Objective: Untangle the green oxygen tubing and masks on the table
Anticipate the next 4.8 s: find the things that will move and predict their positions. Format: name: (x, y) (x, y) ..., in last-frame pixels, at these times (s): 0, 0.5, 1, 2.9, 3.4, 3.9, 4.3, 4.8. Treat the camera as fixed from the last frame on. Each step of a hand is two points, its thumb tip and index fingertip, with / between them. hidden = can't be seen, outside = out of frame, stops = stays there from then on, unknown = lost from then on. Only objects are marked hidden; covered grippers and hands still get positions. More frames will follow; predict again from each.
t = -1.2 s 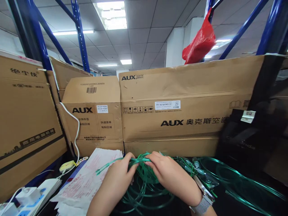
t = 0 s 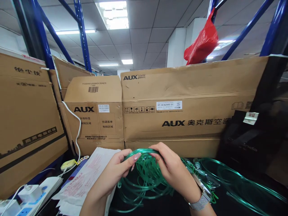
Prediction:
coiled green oxygen tube: (144, 180) (143, 183) (143, 177) hidden outside outside stops
tangled green tubing with masks: (148, 172) (148, 172) (148, 172) (148, 172) (148, 172) (148, 172) (157, 174) (157, 172)
left hand: (137, 153)/(133, 165) (131, 149)/(132, 166) (135, 151)/(131, 166) unknown
right hand: (154, 154)/(148, 153) (153, 153)/(143, 147) (151, 151)/(151, 152) unknown

